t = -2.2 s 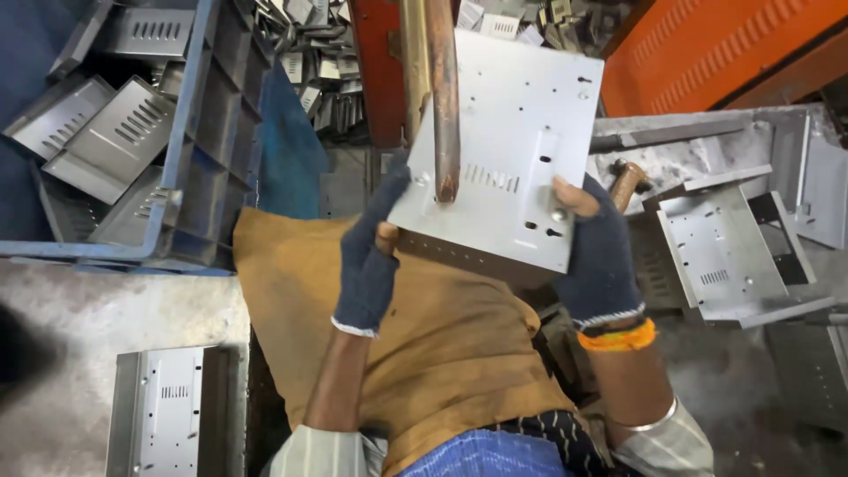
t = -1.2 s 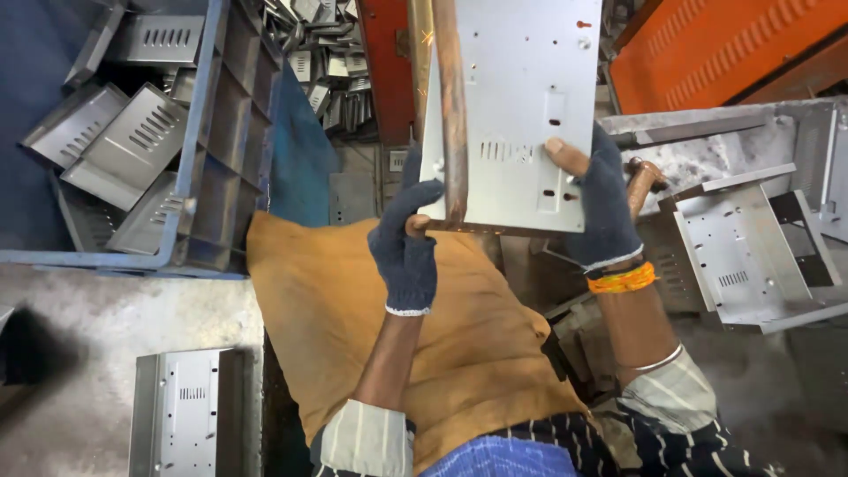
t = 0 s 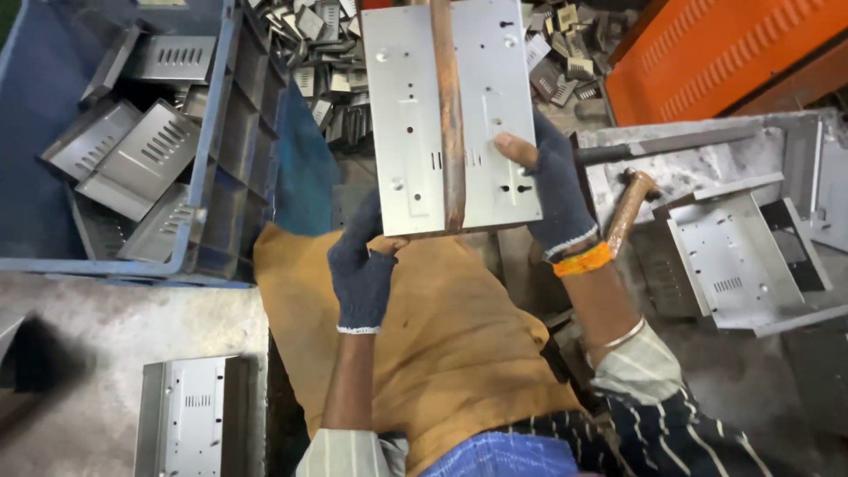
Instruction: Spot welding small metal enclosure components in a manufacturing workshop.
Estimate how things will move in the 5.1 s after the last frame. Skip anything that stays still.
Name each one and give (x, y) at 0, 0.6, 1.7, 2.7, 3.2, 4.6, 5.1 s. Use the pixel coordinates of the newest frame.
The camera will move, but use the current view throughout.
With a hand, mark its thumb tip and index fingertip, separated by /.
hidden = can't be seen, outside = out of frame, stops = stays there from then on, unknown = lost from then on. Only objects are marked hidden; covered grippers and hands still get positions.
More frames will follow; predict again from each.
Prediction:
metal enclosure with louvered end: (450, 119) (425, 122) (548, 145) (463, 277) (366, 169) (512, 292) (807, 215)
left hand: (398, 234)/(381, 190) (369, 222)/(366, 207) (443, 214)/(421, 129) (363, 284)/(386, 309) (444, 173)/(401, 190) (602, 316)/(555, 329) (653, 297)/(645, 291)
right hand: (507, 137)/(498, 109) (491, 135)/(483, 120) (481, 157)/(505, 178) (550, 249)/(537, 238) (472, 224)/(488, 153) (631, 235)/(627, 276) (713, 238)/(748, 228)

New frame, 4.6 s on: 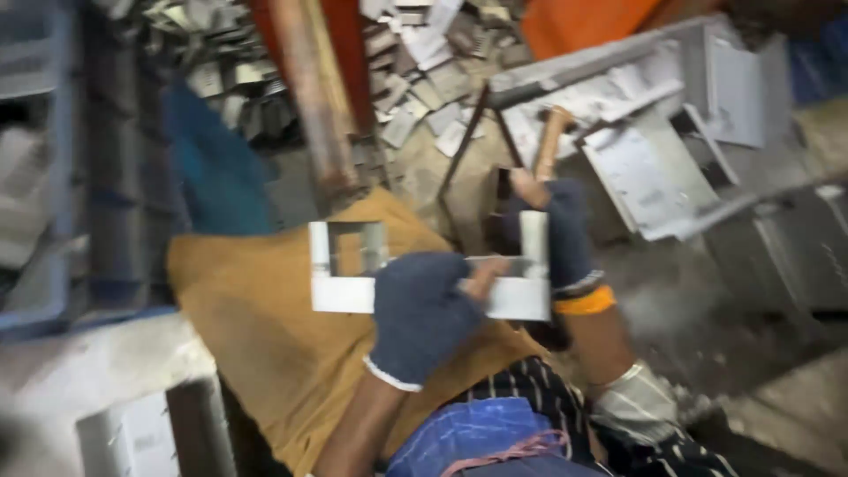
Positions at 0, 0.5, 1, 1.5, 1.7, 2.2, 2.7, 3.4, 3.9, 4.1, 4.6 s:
metal enclosure with louvered end: (431, 265) (691, 115) (596, 158) stops
perforated sheet metal chassis: (148, 435) (148, 435) (148, 435) outside outside outside outside hidden (251, 113) outside outside
small louvered metal panel: outside outside outside outside outside outside (18, 201) outside (237, 260) (271, 235) (321, 217)
left hand: (501, 268)/(463, 292) (553, 235)/(547, 231) (397, 237)/(404, 234) outside outside outside (18, 220)/outside outside (179, 243)/(228, 191) (247, 246)/(293, 205) (272, 196)/(316, 187)
right hand: (521, 179)/(528, 221) (606, 163)/(632, 146) (496, 178)/(498, 169) (235, 414)/(196, 420) outside (164, 258)/(202, 232) (250, 252)/(268, 227) (212, 251)/(240, 211) (455, 134)/(483, 104) (394, 167)/(390, 145) (387, 205)/(387, 168)

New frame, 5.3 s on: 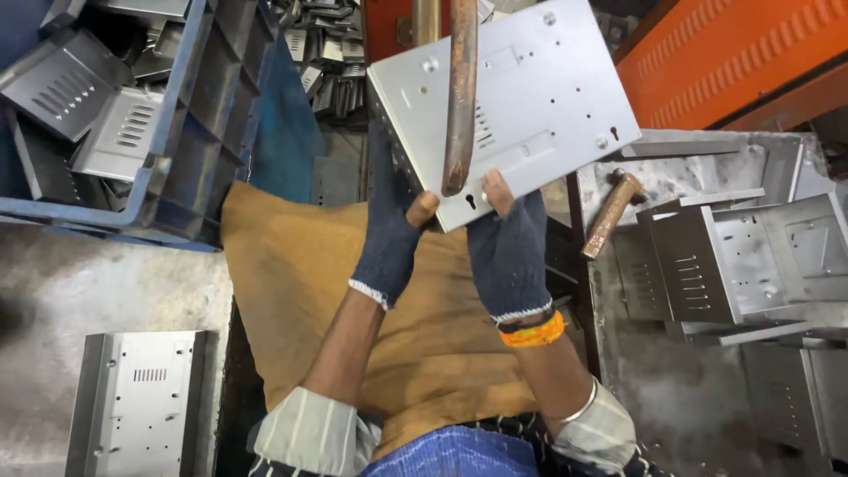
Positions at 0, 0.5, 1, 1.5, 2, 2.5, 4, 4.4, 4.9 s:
perforated sheet metal chassis: (504, 113) (514, 96) (513, 114) (503, 140) (505, 128) (512, 134) (446, 107) (419, 103) (461, 137)
small louvered metal panel: (400, 152) (403, 123) (402, 136) (440, 243) (472, 232) (485, 241) (455, 230) (405, 225) (403, 214)
left hand: (438, 197)/(387, 122) (435, 165)/(385, 99) (431, 173)/(385, 105) (324, 171)/(330, 154) (395, 192)/(411, 170) (398, 204)/(415, 185) (389, 230)/(370, 178) (335, 212)/(324, 179) (415, 211)/(360, 188)
right hand: (496, 179)/(497, 146) (493, 159)/(499, 134) (487, 173)/(505, 137) (541, 191)/(523, 167) (541, 157)/(529, 148) (541, 164)/(541, 140) (499, 138)/(495, 109) (456, 138)/(456, 112) (514, 169)/(523, 145)

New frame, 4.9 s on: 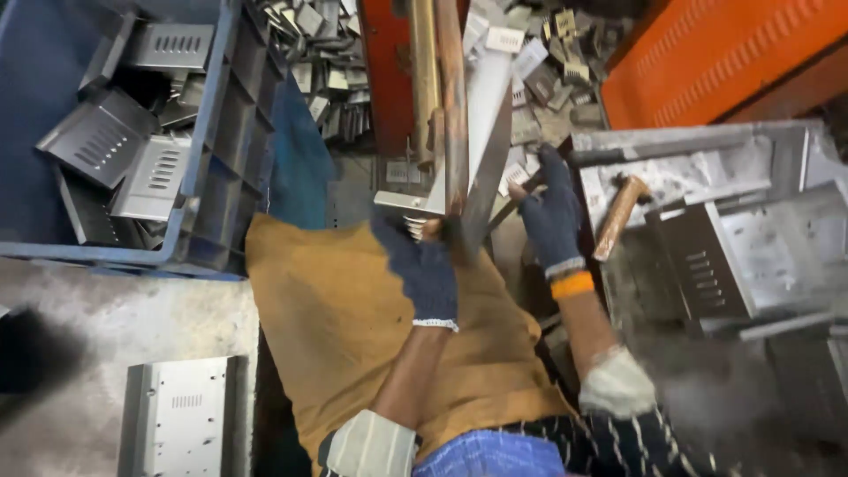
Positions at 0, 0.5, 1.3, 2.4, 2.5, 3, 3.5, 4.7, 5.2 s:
perforated sheet metal chassis: (470, 146) (524, 165) (540, 143) (380, 251) (350, 214) (348, 169) (361, 157) (670, 245) (670, 245)
small louvered metal panel: (421, 223) (421, 194) (431, 178) (469, 263) (463, 243) (467, 199) (474, 188) (680, 259) (680, 259)
left hand: (433, 218)/(379, 201) (441, 217)/(408, 141) (445, 193)/(424, 137) (388, 233)/(375, 267) (410, 203)/(387, 233) (417, 178)/(390, 190) (431, 189)/(405, 188) (673, 328)/(647, 322) (458, 270)/(472, 254)
right hand: (523, 173)/(530, 149) (470, 159)/(488, 181) (473, 165)/(496, 182) (528, 223)/(534, 202) (491, 235)/(499, 185) (446, 228)/(465, 157) (474, 203)/(481, 150) outside/(834, 319) (511, 259)/(519, 260)

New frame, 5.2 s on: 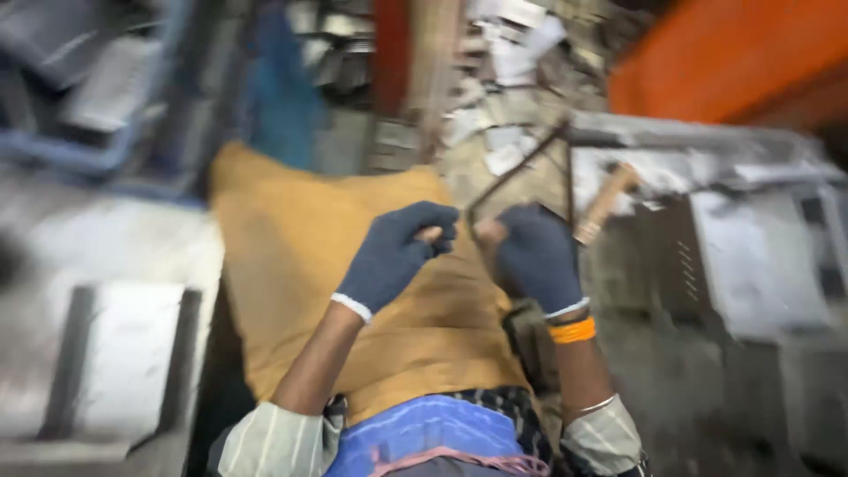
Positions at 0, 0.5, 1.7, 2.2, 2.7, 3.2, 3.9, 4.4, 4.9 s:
perforated sheet metal chassis: (122, 358) (89, 385) (211, 44) outside (558, 56) (432, 88) (446, 89) (447, 22) (442, 25)
small louvered metal panel: (109, 82) (109, 82) (142, 82) (33, 72) (330, 165) (374, 189) (375, 174) (369, 90) (363, 91)
left hand: (436, 234)/(453, 219) (166, 376)/(156, 381) (152, 110)/(142, 101) (53, 100)/(45, 68) (310, 172)/(364, 156) (342, 168)/(385, 186) (376, 187)/(381, 159) (409, 133)/(359, 88) (409, 134)/(350, 92)
right hand: (492, 230)/(500, 233) (235, 362)/(243, 346) (303, 157)/(338, 156) (269, 153)/(320, 141) (568, 116)/(574, 90) (457, 182)/(472, 150) (469, 178)/(479, 153) (467, 103)/(468, 81) (465, 99)/(469, 78)

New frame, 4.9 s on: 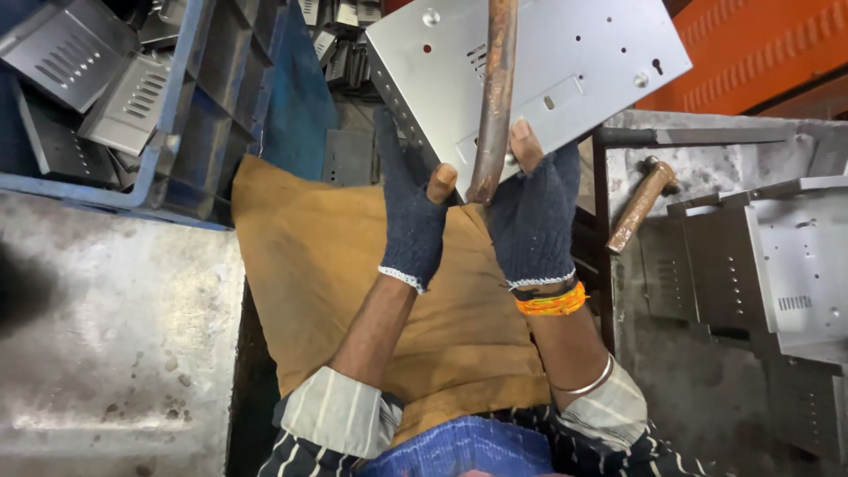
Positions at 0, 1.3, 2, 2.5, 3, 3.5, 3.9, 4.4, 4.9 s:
perforated sheet metal chassis: (527, 77) (531, 89) (562, 122) (565, 108) (538, 94) (515, 79) (481, 86) (464, 82) (464, 163)
small louvered metal panel: (404, 117) (408, 140) (509, 233) (517, 234) (529, 209) (498, 214) (469, 218) (436, 213) (402, 184)
left hand: (457, 168)/(385, 109) (414, 188)/(403, 135) (431, 182)/(447, 152) (436, 199)/(451, 169) (487, 213)/(453, 145) (454, 206)/(407, 141) (400, 210)/(386, 154) (365, 189)/(370, 167) (408, 173)/(334, 158)
right hand: (524, 129)/(527, 101) (523, 153)/(534, 113) (594, 153)/(591, 125) (593, 146)/(608, 102) (600, 99)/(586, 66) (572, 112)/(561, 70) (540, 116)/(530, 75) (526, 123)/(516, 88) (523, 171)/(569, 134)

